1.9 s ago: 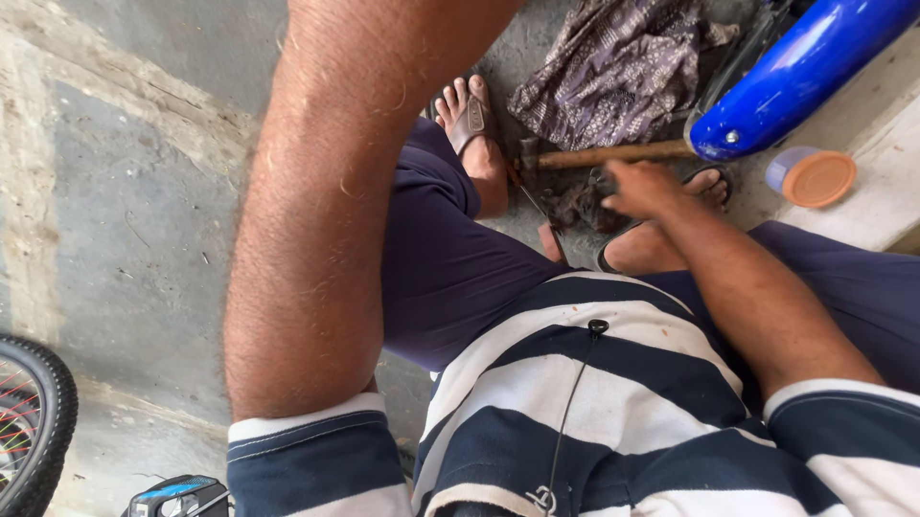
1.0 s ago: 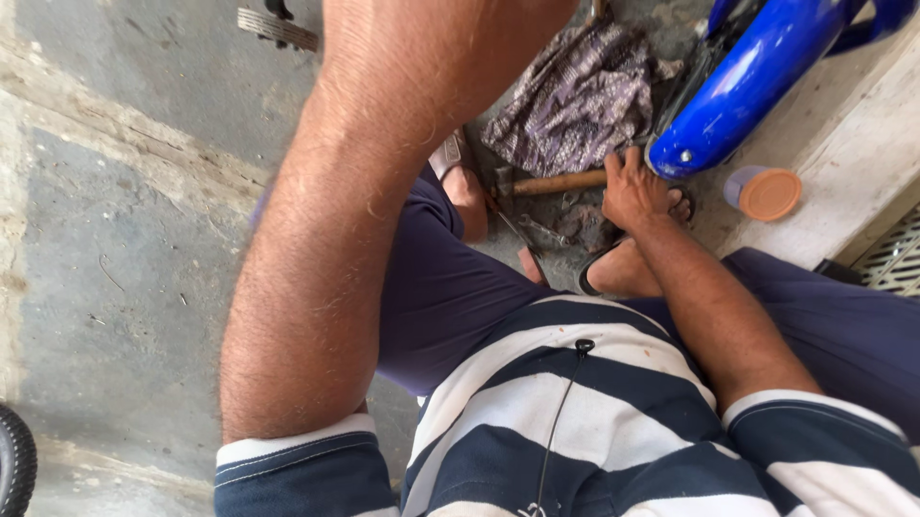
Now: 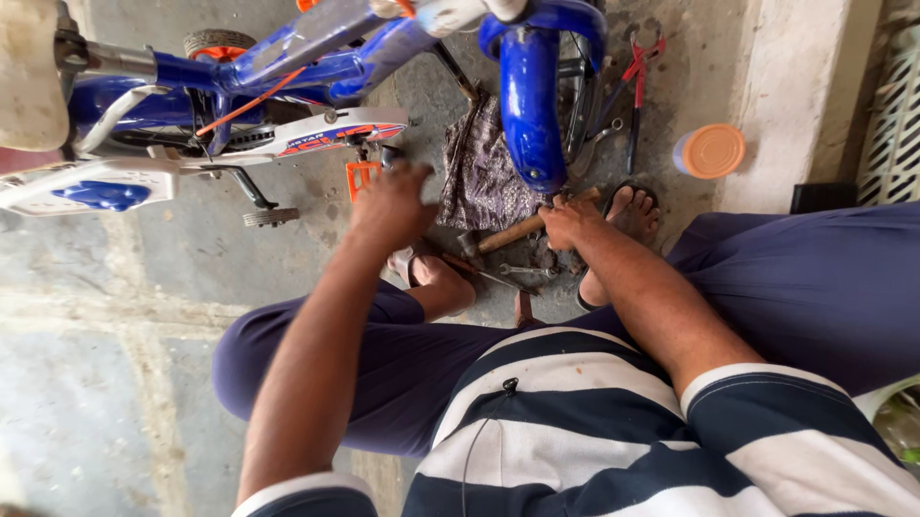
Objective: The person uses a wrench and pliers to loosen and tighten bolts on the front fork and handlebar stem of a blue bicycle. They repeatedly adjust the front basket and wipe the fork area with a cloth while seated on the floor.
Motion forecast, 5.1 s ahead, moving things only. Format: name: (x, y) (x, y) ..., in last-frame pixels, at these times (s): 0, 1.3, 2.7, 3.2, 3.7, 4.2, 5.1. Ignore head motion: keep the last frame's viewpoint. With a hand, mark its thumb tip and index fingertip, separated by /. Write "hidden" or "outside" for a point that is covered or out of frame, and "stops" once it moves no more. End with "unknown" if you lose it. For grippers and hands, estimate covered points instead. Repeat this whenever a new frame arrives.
purple patterned cloth: (482, 169) (502, 145) (514, 160) stops
dark metal headset nut: hidden hidden hidden hidden (435, 104) (522, 101) outside
left hand: (439, 211)/(429, 173) (490, 179)/(478, 156) (478, 177)/(484, 175) (469, 167)/(467, 164) (471, 94)/(451, 82) (485, 111)/(493, 56) (419, 28)/outside
right hand: (551, 244)/(545, 211) (550, 236)/(546, 197) (526, 253)/(508, 213) (558, 263)/(539, 225) (536, 189)/(524, 157) (560, 143)/(569, 59) outside

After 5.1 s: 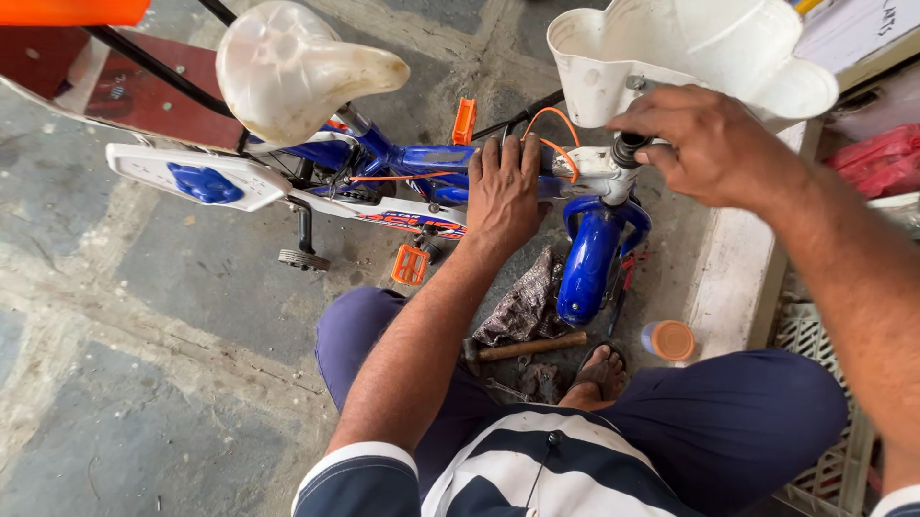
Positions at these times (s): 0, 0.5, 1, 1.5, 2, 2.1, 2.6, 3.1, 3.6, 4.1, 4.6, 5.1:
dark metal headset nut: (630, 142) (629, 152) (627, 151) (625, 151) (623, 153) (624, 153) (624, 148) (616, 146) (612, 136) (618, 134) (613, 130) (611, 146)
right hand: (640, 157)/(612, 124) (645, 161)/(620, 139) (635, 167)/(619, 143) (628, 158)/(630, 132) (617, 165)/(643, 137) (617, 162)/(651, 141) (610, 169)/(644, 136) (617, 165)/(596, 138) (617, 142)/(605, 130) (597, 150)/(638, 123) (592, 146)/(620, 122) (587, 166)/(612, 136)

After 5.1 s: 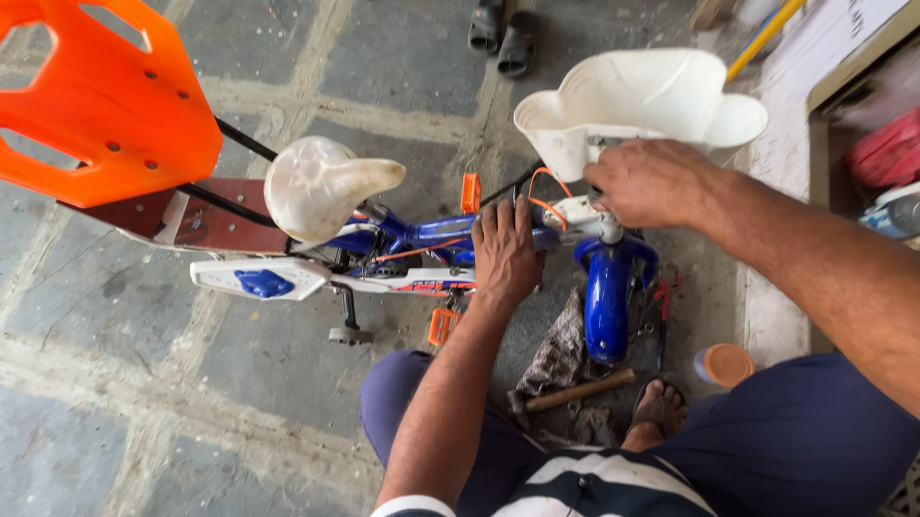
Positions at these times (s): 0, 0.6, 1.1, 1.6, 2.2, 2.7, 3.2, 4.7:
blue child's bicycle with white basket: (438, 241) (451, 240) (463, 233) (458, 233) (462, 233) (463, 233) (466, 234) (460, 242)
dark metal headset nut: (599, 192) (619, 193) (626, 188) (626, 191) (640, 189) (638, 192) (650, 184) (633, 182)
left hand: (542, 252)/(519, 198) (636, 185)/(592, 199) (638, 176)/(607, 180) (640, 190)/(607, 185) (660, 181)/(632, 175) (643, 195)/(637, 179) (681, 207)/(664, 152) (657, 200)/(645, 140)
right hand: (581, 213)/(599, 183) (633, 263)/(656, 234) (643, 256)/(657, 234) stops

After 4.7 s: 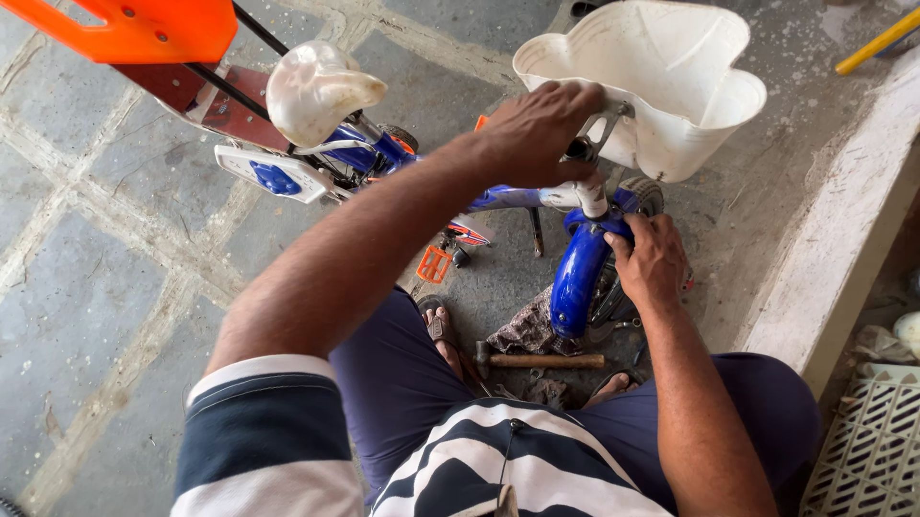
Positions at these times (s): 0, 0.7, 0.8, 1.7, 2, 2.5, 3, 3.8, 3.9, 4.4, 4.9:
left hand: (599, 175)/(604, 108) (597, 176)/(612, 117) (582, 161)/(569, 144) (606, 174)/(589, 123) (598, 176)/(603, 113) (564, 152)/(609, 128) (586, 154)/(574, 135) (599, 149)/(617, 134) (612, 160)/(598, 120) (591, 157)/(564, 143) (600, 147)/(562, 156)

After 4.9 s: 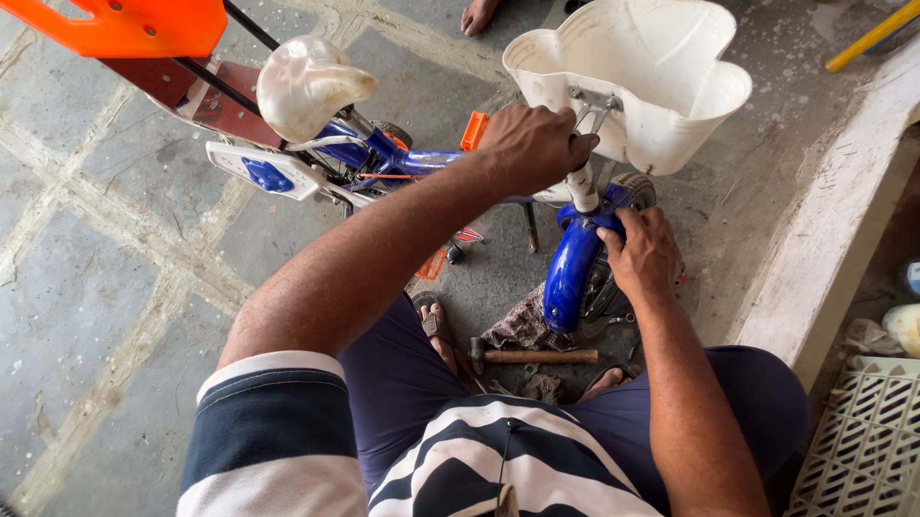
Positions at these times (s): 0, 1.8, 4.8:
blue child's bicycle with white basket: (424, 169) (503, 223) (451, 220)
right hand: (602, 233)/(619, 218) (620, 252)/(631, 234) (471, 397)/(467, 381)

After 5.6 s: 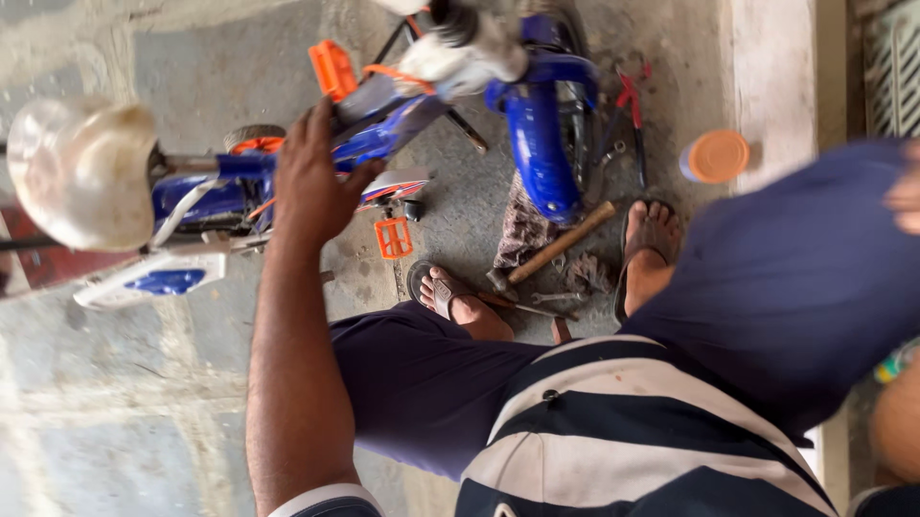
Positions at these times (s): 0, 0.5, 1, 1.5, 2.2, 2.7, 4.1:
blue child's bicycle with white basket: (309, 165) (398, 143) (398, 143) (349, 144) (316, 153) (297, 151) (317, 142)
dark metal headset nut: (454, 22) (454, 22) (454, 22) (454, 22) (454, 22) outside outside
large flat steel wrench: hidden (755, 301) hidden hidden (598, 139) (468, 140) (498, 150)
left hand: (378, 168)/(319, 99) (364, 175)/(290, 115) (471, 188)/(408, 179) (606, 117)/(513, 96) (581, 126)/(510, 88) (537, 148)/(516, 93) (528, 116)/(500, 90)
right hand: (843, 150)/(833, 119) (753, 259)/(759, 247) (711, 305)/(717, 292) (718, 255)/(719, 242) (574, 133)/(558, 138) (450, 137)/(444, 108) (479, 139)/(463, 132)

